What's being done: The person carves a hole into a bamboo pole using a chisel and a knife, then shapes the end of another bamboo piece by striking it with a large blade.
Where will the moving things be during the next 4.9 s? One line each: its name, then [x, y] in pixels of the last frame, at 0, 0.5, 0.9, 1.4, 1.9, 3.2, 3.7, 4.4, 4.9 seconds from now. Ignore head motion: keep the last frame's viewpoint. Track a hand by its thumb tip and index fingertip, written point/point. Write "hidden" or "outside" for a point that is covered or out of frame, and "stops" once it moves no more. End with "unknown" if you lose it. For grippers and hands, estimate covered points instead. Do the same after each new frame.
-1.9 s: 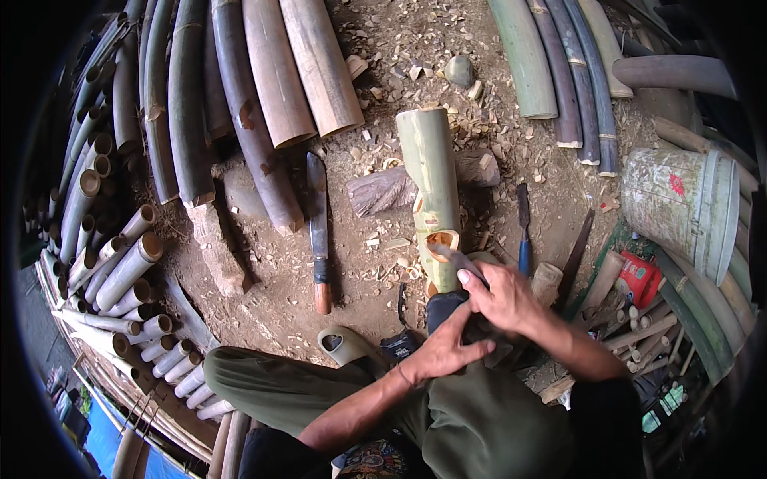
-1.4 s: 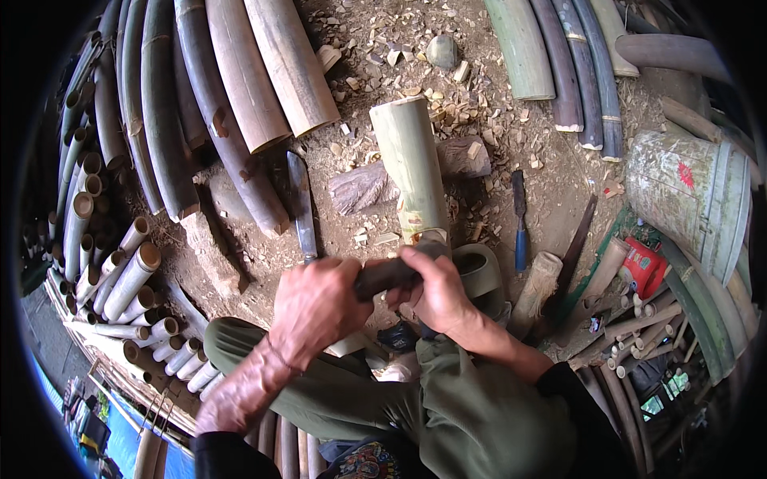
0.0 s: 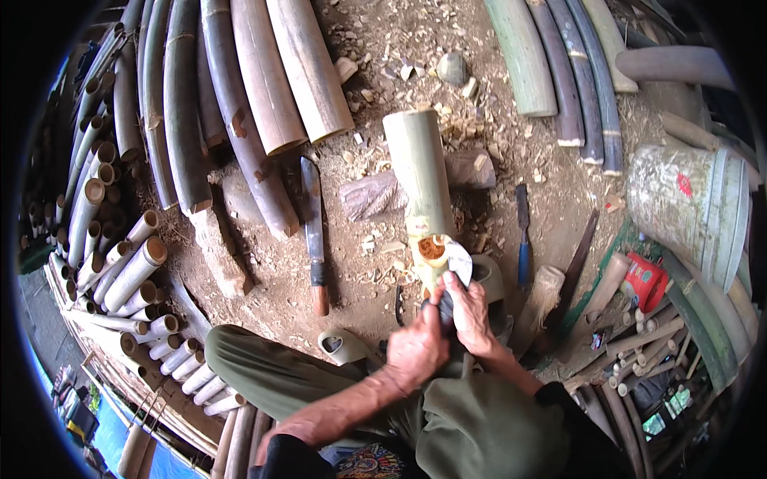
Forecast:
curved carving knife with dark handle: [449, 297] [434, 309] [390, 293] [452, 305] [410, 263] [472, 304] [472, 265] [465, 255] [479, 279]
left hand: [428, 333]/[425, 312] [419, 339]/[415, 314] [360, 304]/[366, 291] [454, 332]/[442, 295] [386, 269]/[379, 267] [470, 353]/[436, 324] [466, 253]/[479, 274] [455, 250]/[471, 260] [464, 265]/[486, 264]
right hand: [445, 275]/[435, 286] [435, 281]/[427, 292] [414, 280]/[395, 284] [448, 282]/[447, 295] [432, 252]/[418, 251] [471, 295]/[454, 283] [485, 279]/[481, 262] [479, 272]/[477, 264] [495, 284]/[488, 269]

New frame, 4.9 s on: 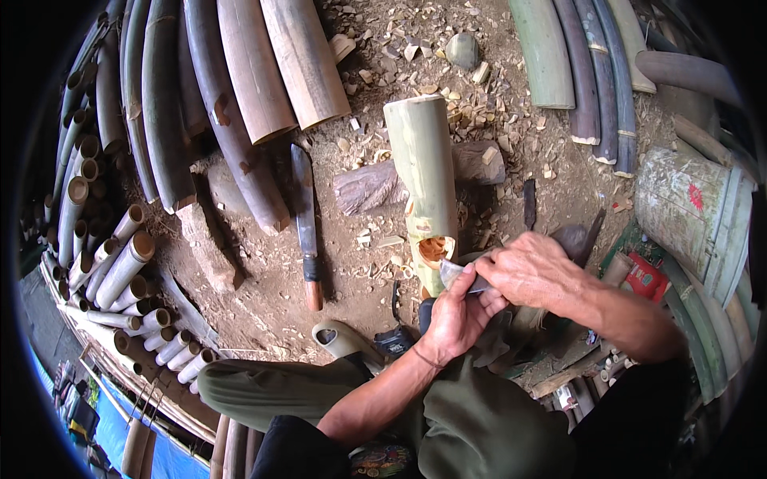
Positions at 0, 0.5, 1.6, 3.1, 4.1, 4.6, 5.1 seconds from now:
curved carving knife with dark handle: [482, 280] [429, 294] [476, 294] [461, 265] [384, 286] [394, 279] [456, 270]
left hand: [466, 265]/[490, 264] [429, 277]/[424, 284] [463, 269]/[486, 277] [452, 254]/[474, 251] [369, 315]/[356, 290] [384, 303]/[376, 290] [409, 273]/[401, 278]
right hand: [498, 286]/[492, 269] [415, 311]/[430, 288] [490, 308]/[481, 291] [480, 283]/[477, 265] [393, 263]/[380, 281] [420, 256]/[403, 272] [454, 248]/[437, 249]

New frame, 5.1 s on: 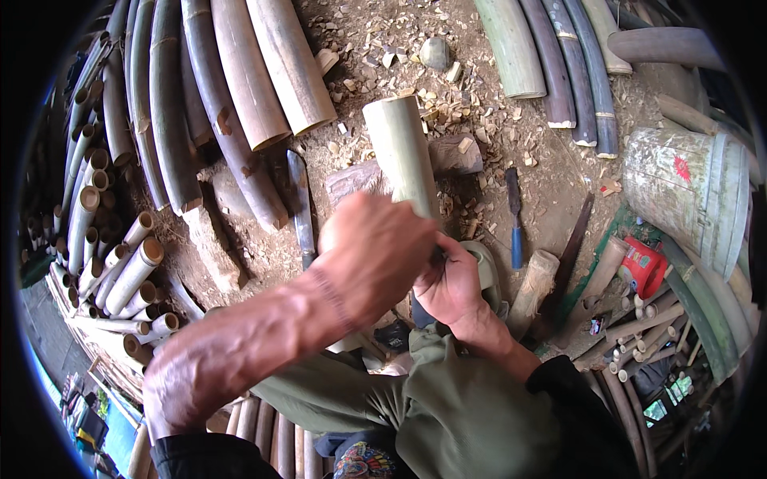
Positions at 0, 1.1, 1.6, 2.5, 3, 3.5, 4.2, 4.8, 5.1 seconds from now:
curved carving knife with dark handle: [431, 254] [374, 289] [432, 293] [424, 294] [394, 297] [379, 286] [403, 284] [389, 206] [401, 294]
left hand: [385, 258]/[378, 263] [342, 303]/[345, 290] [422, 325]/[412, 304] [418, 318]/[409, 295] [375, 319]/[375, 301] [346, 302]/[350, 297] [412, 311]/[401, 297] [396, 222]/[384, 222] [406, 332]/[374, 317]
right hand: [430, 235]/[412, 236] [396, 275]/[377, 280] [430, 272]/[420, 284] [423, 269]/[417, 277] [407, 279]/[398, 284] [401, 276]/[383, 279] [398, 271]/[405, 275] [441, 224]/[414, 232] [403, 295]/[393, 284]

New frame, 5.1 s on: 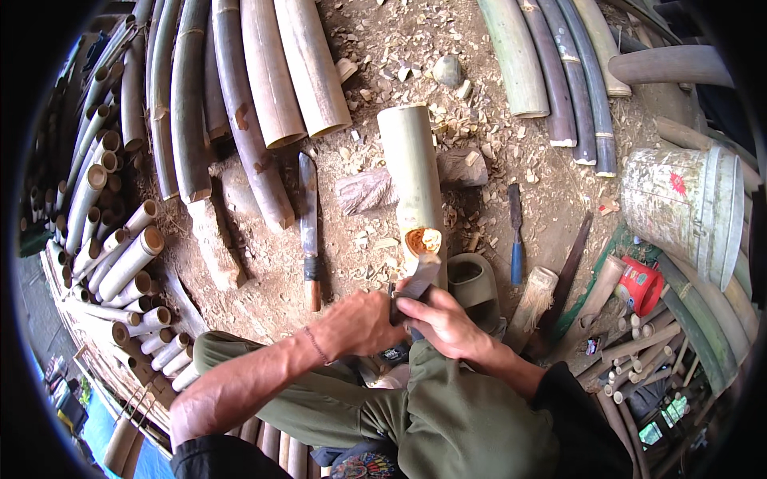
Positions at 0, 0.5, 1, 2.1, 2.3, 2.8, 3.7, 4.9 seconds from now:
curved carving knife with dark handle: [405, 297] [470, 268] [454, 219] [456, 290] [465, 289] [452, 291] [467, 265] [448, 209]
left hand: [408, 336]/[375, 320] [462, 244]/[464, 273] [412, 236]/[426, 235] [449, 266]/[465, 277] [454, 267]/[479, 266] [449, 266]/[467, 267] [457, 243]/[467, 271] [409, 239]/[442, 242]
right hand: [408, 297]/[398, 287] [466, 282]/[469, 257] [442, 245]/[444, 244] [471, 304]/[467, 278] [485, 296]/[480, 274] [467, 305]/[468, 285] [475, 277]/[470, 253] [441, 231]/[442, 227]

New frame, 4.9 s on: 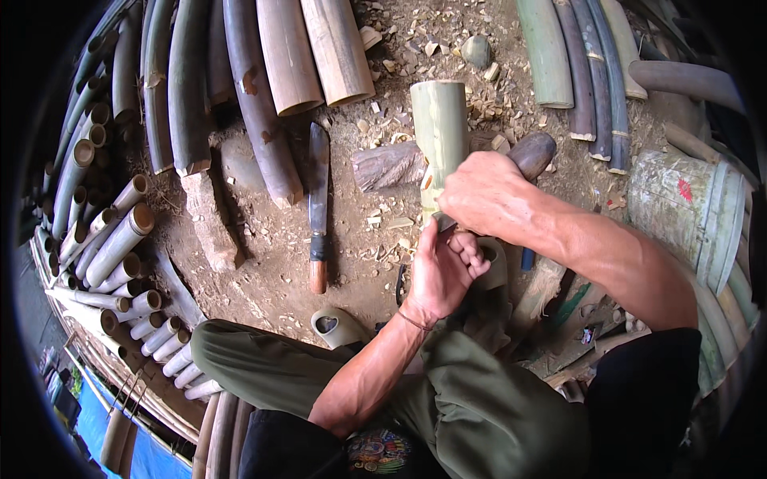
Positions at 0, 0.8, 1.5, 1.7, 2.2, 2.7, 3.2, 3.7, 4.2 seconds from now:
curved carving knife with dark handle: [479, 192] [397, 251] [416, 239] [395, 261] [451, 292] [401, 272] [448, 285] [423, 288] [449, 283]
left hand: [439, 219]/[473, 224] [370, 274]/[361, 252] [385, 235]/[381, 231] [357, 271]/[365, 256] [463, 314]/[447, 298] [364, 274]/[372, 265] [408, 286]/[416, 276] [409, 316]/[403, 292] [445, 311]/[432, 273]
right hand: [471, 213]/[472, 209] [410, 228]/[389, 244] [448, 237]/[426, 242] [417, 251]/[403, 259] [451, 253]/[453, 271] [428, 257]/[408, 259] [473, 266]/[456, 265] [435, 267]/[430, 272] [450, 253]/[445, 267]

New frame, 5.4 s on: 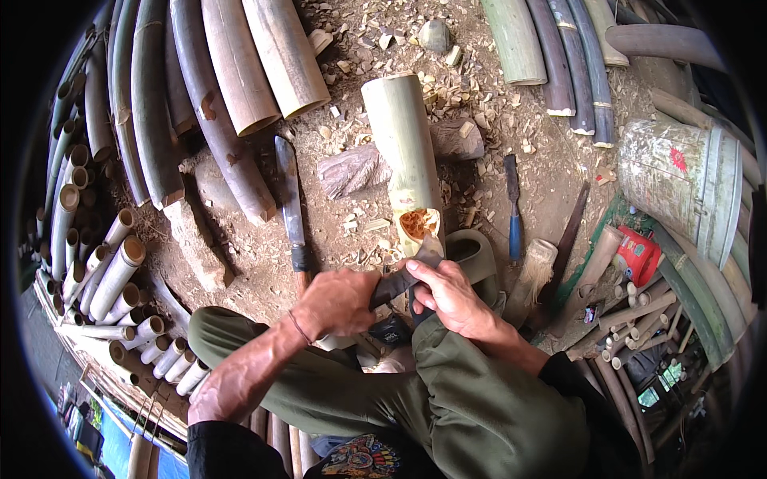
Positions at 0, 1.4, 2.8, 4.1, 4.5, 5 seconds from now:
curved carving knife with dark handle: [391, 285] [380, 202] [426, 274] [422, 276] [468, 236] [460, 231]
left hand: [371, 312]/[369, 293] [385, 217]/[371, 215] [421, 251]/[418, 281] [415, 250]/[413, 273] [453, 223]/[471, 247] [425, 257]/[433, 269]
right hand: [413, 262]/[402, 273] [450, 208]/[418, 225] [413, 288]/[424, 274] [411, 291]/[418, 272] [481, 246]/[478, 227] [477, 231]/[473, 227]

